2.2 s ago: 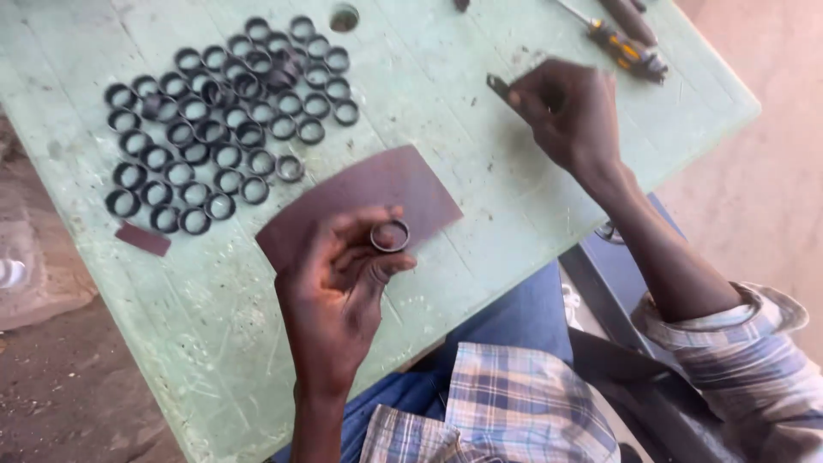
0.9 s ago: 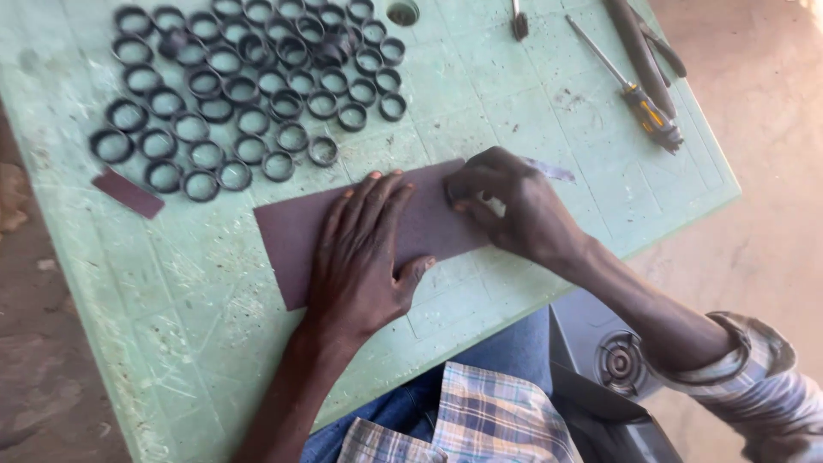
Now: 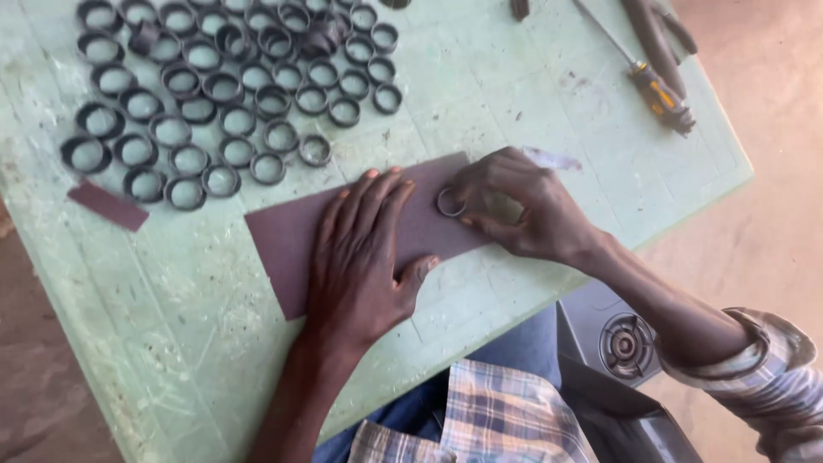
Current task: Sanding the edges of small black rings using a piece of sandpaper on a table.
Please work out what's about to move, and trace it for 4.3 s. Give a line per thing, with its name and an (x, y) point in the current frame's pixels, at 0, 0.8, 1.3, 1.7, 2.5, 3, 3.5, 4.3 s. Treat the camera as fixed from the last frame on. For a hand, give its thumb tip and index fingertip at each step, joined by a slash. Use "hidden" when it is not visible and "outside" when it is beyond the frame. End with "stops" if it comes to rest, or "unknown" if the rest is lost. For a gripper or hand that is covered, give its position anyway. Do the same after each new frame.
small black ring: (451, 202) (442, 230) (461, 215) (477, 220) (463, 198) (445, 226) outside outside
right hand: (470, 223)/(458, 196) (462, 233)/(455, 230) (468, 230)/(468, 202) (484, 245)/(474, 212) (482, 217)/(460, 205) (470, 266)/(459, 258) outside (457, 243)/(456, 225)

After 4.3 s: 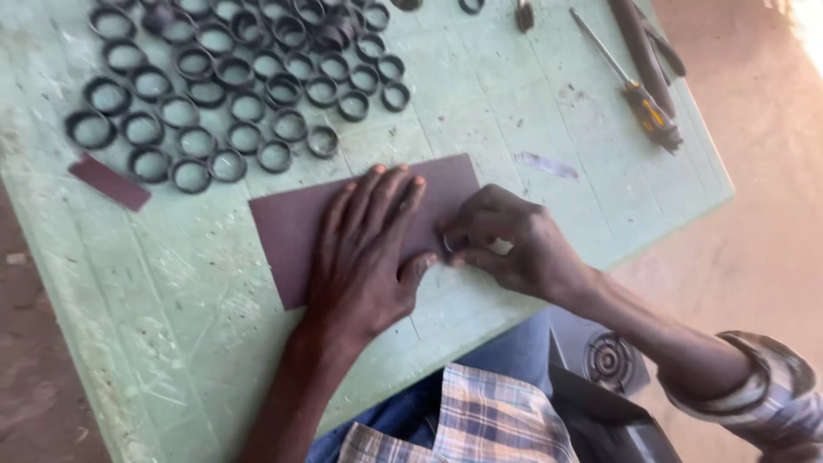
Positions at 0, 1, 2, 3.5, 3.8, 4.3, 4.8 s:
small black ring: (455, 240) (452, 224) (474, 183) (465, 176) (441, 245) (459, 179) (457, 216)
left hand: (431, 259)/(413, 178) (423, 258)/(416, 188) (427, 251)/(413, 182) (423, 244)/(410, 176) stops
right hand: (453, 245)/(453, 227) (460, 208)/(458, 205) (487, 235)/(467, 223) (467, 220)/(463, 196) (472, 215)/(455, 200) (468, 236)/(453, 232) (466, 189)/(464, 189)

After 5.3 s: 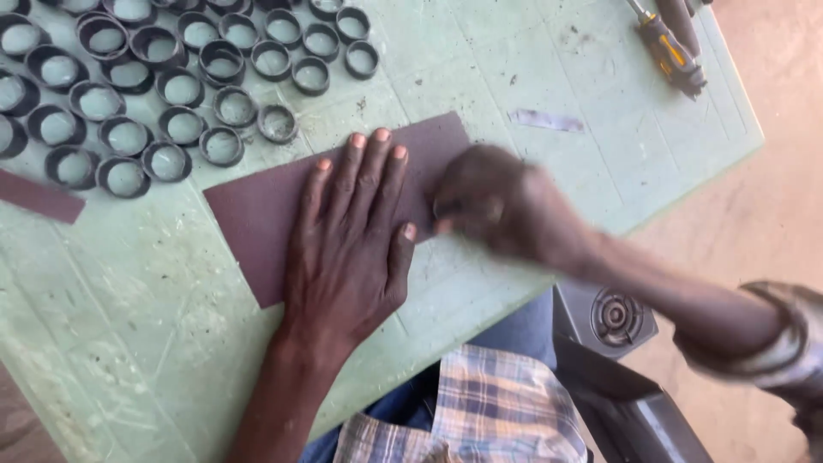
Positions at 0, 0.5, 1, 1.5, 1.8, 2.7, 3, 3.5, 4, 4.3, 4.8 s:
small black ring: (445, 208) (457, 144) (465, 180) (434, 194) (448, 147) (439, 153) (431, 176) (447, 228) (444, 162) (441, 157) (440, 125)
maroon sandpaper sheet: (348, 208) (345, 208) (343, 210) (351, 207) (342, 212) (342, 210) (340, 224) (340, 231) (338, 223) (337, 219) (340, 208)
left hand: (408, 222)/(392, 144) (397, 225)/(390, 149) (398, 225)/(389, 148) (411, 220)/(394, 145) (401, 222)/(389, 152) (401, 210)/(383, 138) (396, 222)/(380, 160) (409, 209)/(401, 141) (405, 199)/(396, 131) (404, 195)/(397, 129) (408, 188)/(402, 121)
right hand: (444, 209)/(440, 184) (458, 192)/(456, 164) (483, 197)/(497, 151) (430, 217)/(428, 189) (449, 192)/(449, 180) (426, 170)/(436, 164) (423, 192)/(424, 155) (437, 212)/(448, 200) (433, 156)/(453, 131) (436, 151)/(463, 119) (441, 167)/(462, 177)

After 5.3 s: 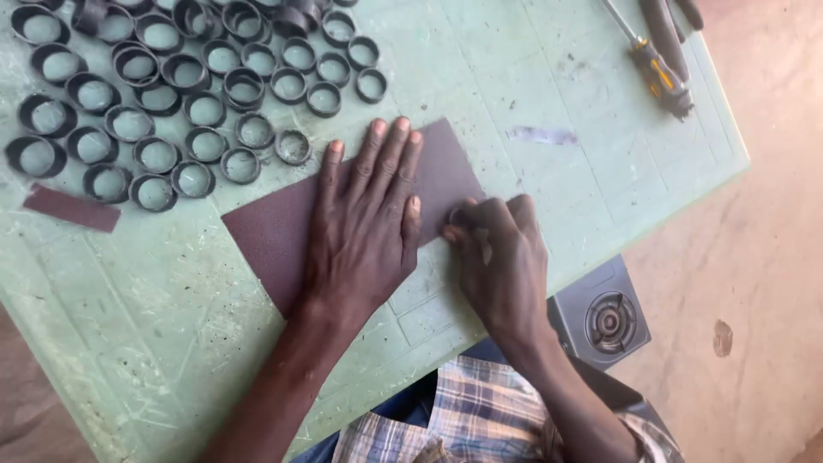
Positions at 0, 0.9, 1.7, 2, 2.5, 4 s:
small black ring: (459, 220) (467, 121) (442, 202) (456, 194) (457, 205) (456, 222)
right hand: (456, 202)/(457, 193) (461, 125)/(474, 103) (461, 205)/(463, 170) (454, 191)/(453, 164) (454, 193)/(459, 173) (455, 199)/(464, 186)

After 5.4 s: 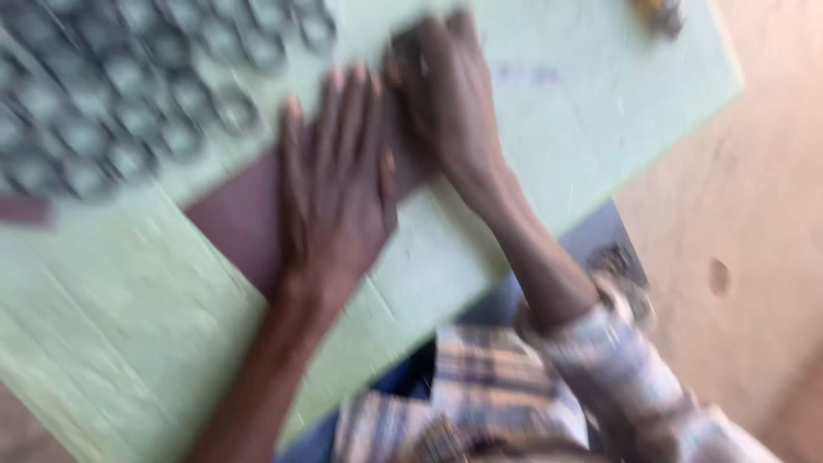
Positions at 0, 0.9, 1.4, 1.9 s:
small black ring: (406, 54) (431, 159) (408, 67) (414, 102)
maroon sandpaper sheet: (319, 180) (319, 168) (309, 174) (312, 163)
left hand: (392, 151)/(375, 84) (390, 142)/(374, 67) (390, 150)/(376, 77) (388, 135)/(372, 63)
right hand: (418, 71)/(424, 47) (430, 170)/(426, 137) (415, 81)/(410, 58) (412, 129)/(408, 116)

